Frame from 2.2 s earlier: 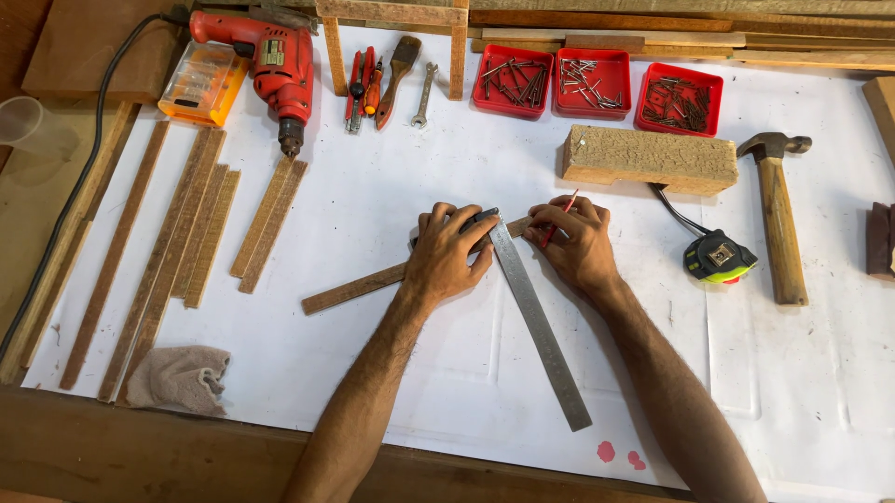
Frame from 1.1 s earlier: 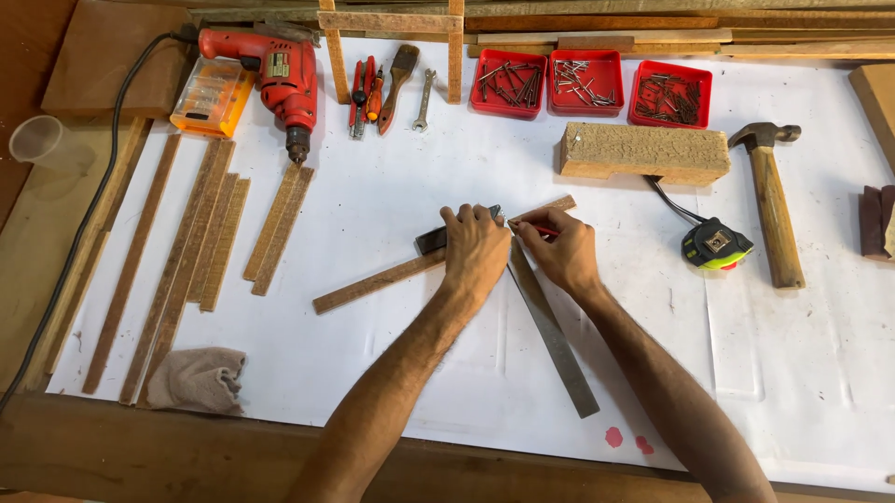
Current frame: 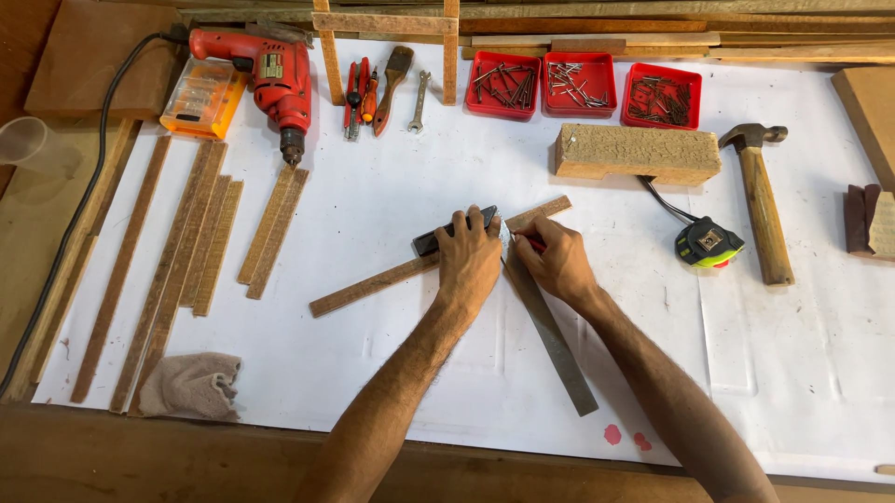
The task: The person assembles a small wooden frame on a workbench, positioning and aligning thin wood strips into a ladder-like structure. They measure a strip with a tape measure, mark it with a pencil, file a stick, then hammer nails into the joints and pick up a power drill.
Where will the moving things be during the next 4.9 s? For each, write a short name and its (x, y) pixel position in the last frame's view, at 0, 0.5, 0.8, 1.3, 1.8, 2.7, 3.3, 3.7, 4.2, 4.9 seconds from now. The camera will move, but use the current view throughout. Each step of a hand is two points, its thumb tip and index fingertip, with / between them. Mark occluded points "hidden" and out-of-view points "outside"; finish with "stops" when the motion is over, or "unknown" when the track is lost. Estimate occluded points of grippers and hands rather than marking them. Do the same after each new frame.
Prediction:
metal try square: (533, 298) (537, 299) (536, 299) (535, 299) (537, 296) (695, 260) (884, 200) (827, 156) (802, 153) (803, 158)
red pencil: (533, 243) (537, 247) (533, 247) (535, 250) (553, 255) (758, 346) outside (894, 163) (876, 154) (855, 156)
long thin wood strip: (434, 258) (439, 260) (437, 261) (432, 263) (425, 266) (456, 250) stops
left hand: (489, 248)/(492, 221) (495, 253)/(493, 238) (497, 246)/(493, 230) (499, 236)/(484, 252) (477, 239)/(493, 221) (635, 220)/(663, 197) (794, 211)/(814, 186) (779, 194)/(794, 168) (781, 190)/(779, 174) (783, 194)/(784, 175)
right hand: (521, 238)/(525, 237) (527, 243)/(533, 241) (520, 238)/(526, 235) (523, 242)/(527, 240) (539, 237)/(538, 229) (689, 302)/(712, 277) (876, 214)/outside (822, 164)/(858, 148) (797, 170)/(826, 164) (807, 186)/(808, 162)

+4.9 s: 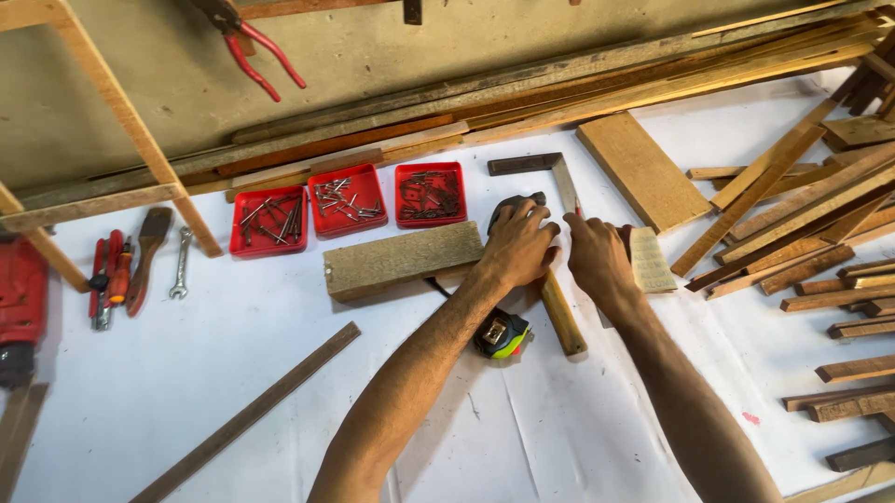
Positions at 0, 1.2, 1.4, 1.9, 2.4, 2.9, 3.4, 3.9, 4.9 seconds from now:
red pencil: (579, 212) (545, 251) stops
long thin wood strip: (245, 419) (269, 398) (206, 431) (159, 447) stops
left hand: (557, 251)/(552, 233) (420, 306)/(415, 291) (297, 350)/(290, 335) (31, 467)/(24, 462) outside outside outside outside outside
right hand: (575, 238)/(567, 216) (438, 305)/(441, 284) (335, 357)/(332, 334) (132, 453)/(120, 436) (6, 458)/outside outside outside outside outside

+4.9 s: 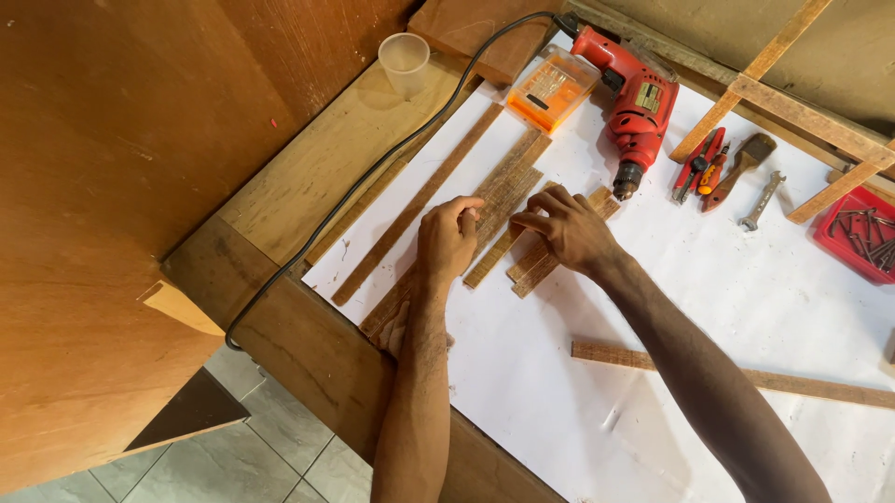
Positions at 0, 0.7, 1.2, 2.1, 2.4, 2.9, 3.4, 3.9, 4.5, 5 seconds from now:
long thin wood strip: (741, 377) (741, 377) (741, 377) (741, 377) (741, 377) (711, 392) (715, 384) (726, 382) (734, 385) (800, 393)
short thin wood strip: (505, 242) (512, 241) (538, 219) (787, 405) (823, 470) (826, 483) (826, 483) (826, 483) (846, 437) outside
thick wooden block: (889, 349) (889, 349) (889, 349) (889, 349) (889, 349) (889, 349) (882, 358) outside outside outside
left hand: (471, 211)/(479, 202) (483, 231)/(477, 206) (519, 235)/(516, 223) (796, 352)/(787, 342) (843, 425)/(820, 400) (828, 411)/(824, 394) (824, 400)/(822, 382) (829, 411)/(833, 395) (846, 402)/(856, 382) outside
right hand: (534, 236)/(512, 222) (539, 229)/(525, 214) (586, 227)/(582, 215) (834, 454)/(807, 439) outside/(853, 499) outside outside (878, 439)/outside (842, 483)/(879, 478) outside

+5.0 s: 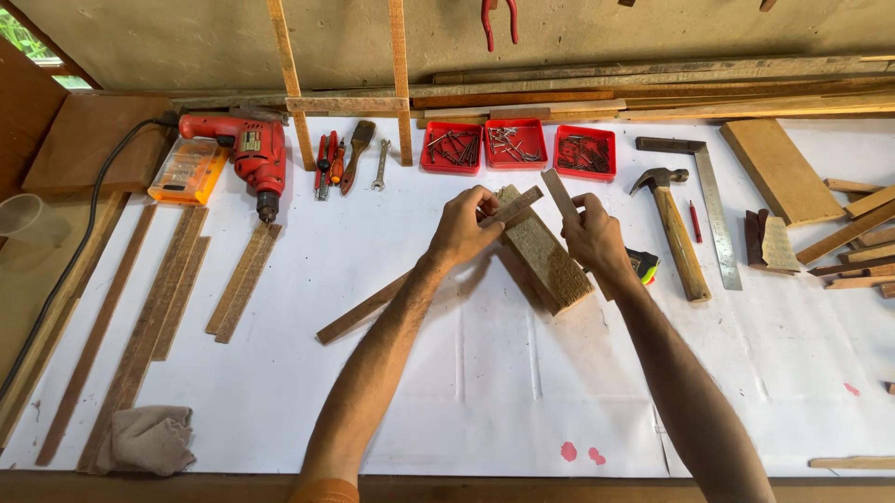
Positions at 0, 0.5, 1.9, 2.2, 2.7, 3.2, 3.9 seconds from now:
long thin wood strip: (427, 267) (426, 261) (439, 249) (442, 256) (444, 259) (444, 258) (444, 245)
short thin wood strip: (578, 231) (550, 213) (563, 228) (533, 253) (547, 245) (531, 251) (521, 253)
thick wooden block: (541, 253) (541, 253) (541, 253) (541, 253) (541, 253) (533, 266) (533, 270)
left hand: (500, 225)/(494, 209) (501, 231)/(475, 186) (500, 224)/(488, 214) stops
right hand: (568, 212)/(571, 209) (525, 192)/(528, 209) (556, 206)/(556, 199) (532, 252)/(533, 235) (547, 232)/(546, 216) (524, 248)/(526, 233) (513, 259)/(517, 235)

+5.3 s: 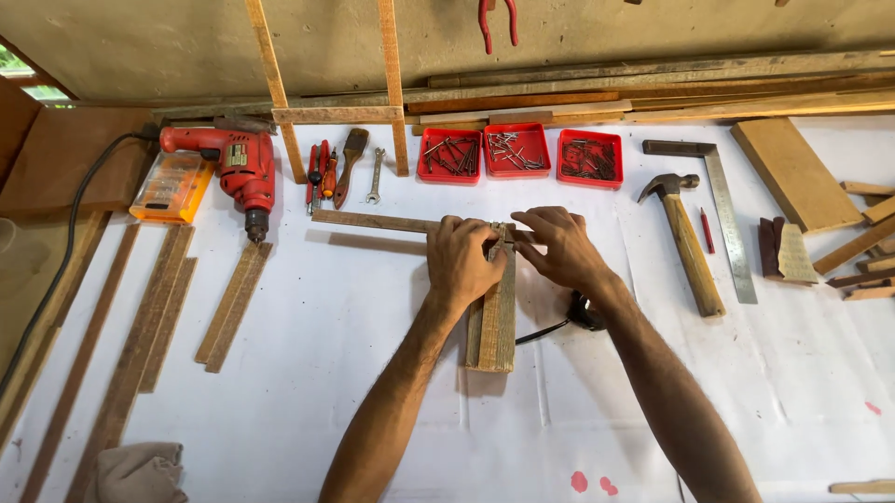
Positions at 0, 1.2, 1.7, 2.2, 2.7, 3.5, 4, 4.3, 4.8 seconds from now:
long thin wood strip: (424, 226) (430, 223) (430, 225) (434, 234) (451, 232) stops
left hand: (504, 252)/(493, 238) (504, 243)/(495, 235) (506, 246)/(495, 242) (504, 245)/(496, 235) (557, 220)/(551, 214) (571, 172)/(568, 165) (563, 166)/(563, 159) (558, 165)/(556, 159) (567, 174)/(562, 159)
right hand: (517, 245)/(516, 218) (518, 243)/(510, 225) (521, 243)/(512, 225) (525, 257)/(512, 234) (582, 229)/(578, 212) (593, 170)/(585, 164) (595, 169)/(590, 159) (598, 166)/(585, 159) (589, 162)/(582, 151)

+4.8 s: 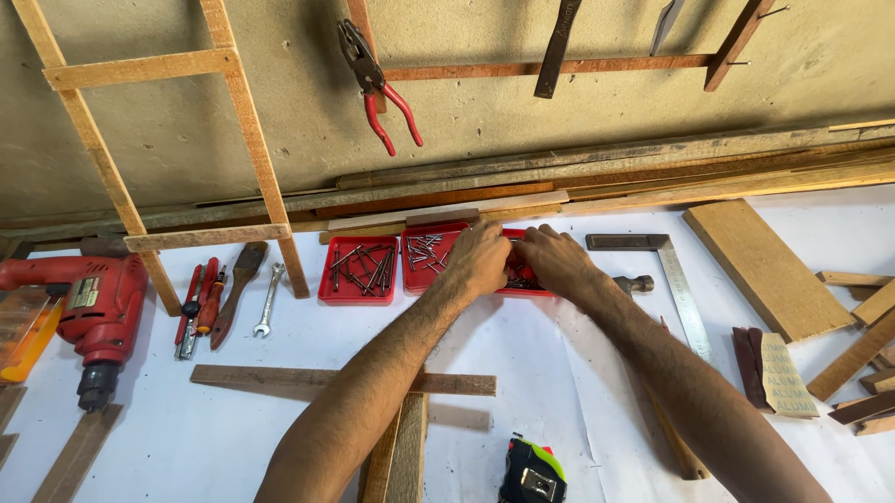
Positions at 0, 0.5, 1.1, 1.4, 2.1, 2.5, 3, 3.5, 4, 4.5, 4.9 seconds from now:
long thin wood strip: (336, 379) (336, 379) (336, 379) (336, 379) (336, 379) (336, 379) (304, 393) (289, 376) stops
short thin wood strip: (410, 447) (410, 447) (410, 447) (410, 447) (410, 447) (410, 447) (399, 462) (408, 458) stops
claw hammer with wooden handle: (652, 391) (652, 391) (652, 391) (652, 391) (656, 385) (656, 420) (498, 495) (450, 463) (457, 453) (459, 444) (460, 444)
small metal nail: hidden hidden (550, 257) (596, 286) (609, 304) (522, 315) (386, 388) stops
left hand: (501, 279)/(494, 262) (503, 278)/(495, 267) (541, 263)/(533, 253) (588, 291)/(595, 283) (601, 312)/(604, 312) (518, 319)/(519, 310) (382, 392)/(385, 380) (391, 397)/(389, 387) (393, 399)/(392, 389) (386, 401)/(382, 387) (390, 397)/(386, 382)
right hand: (527, 263)/(518, 249) (535, 257)/(533, 255) (553, 264)/(554, 247) (608, 286)/(618, 264) (612, 325)/(636, 316) (604, 316)/(605, 336) (436, 403)/(463, 383) (409, 386)/(431, 372) (411, 395)/(435, 371) (414, 392)/(436, 359) (413, 395)/(437, 360)

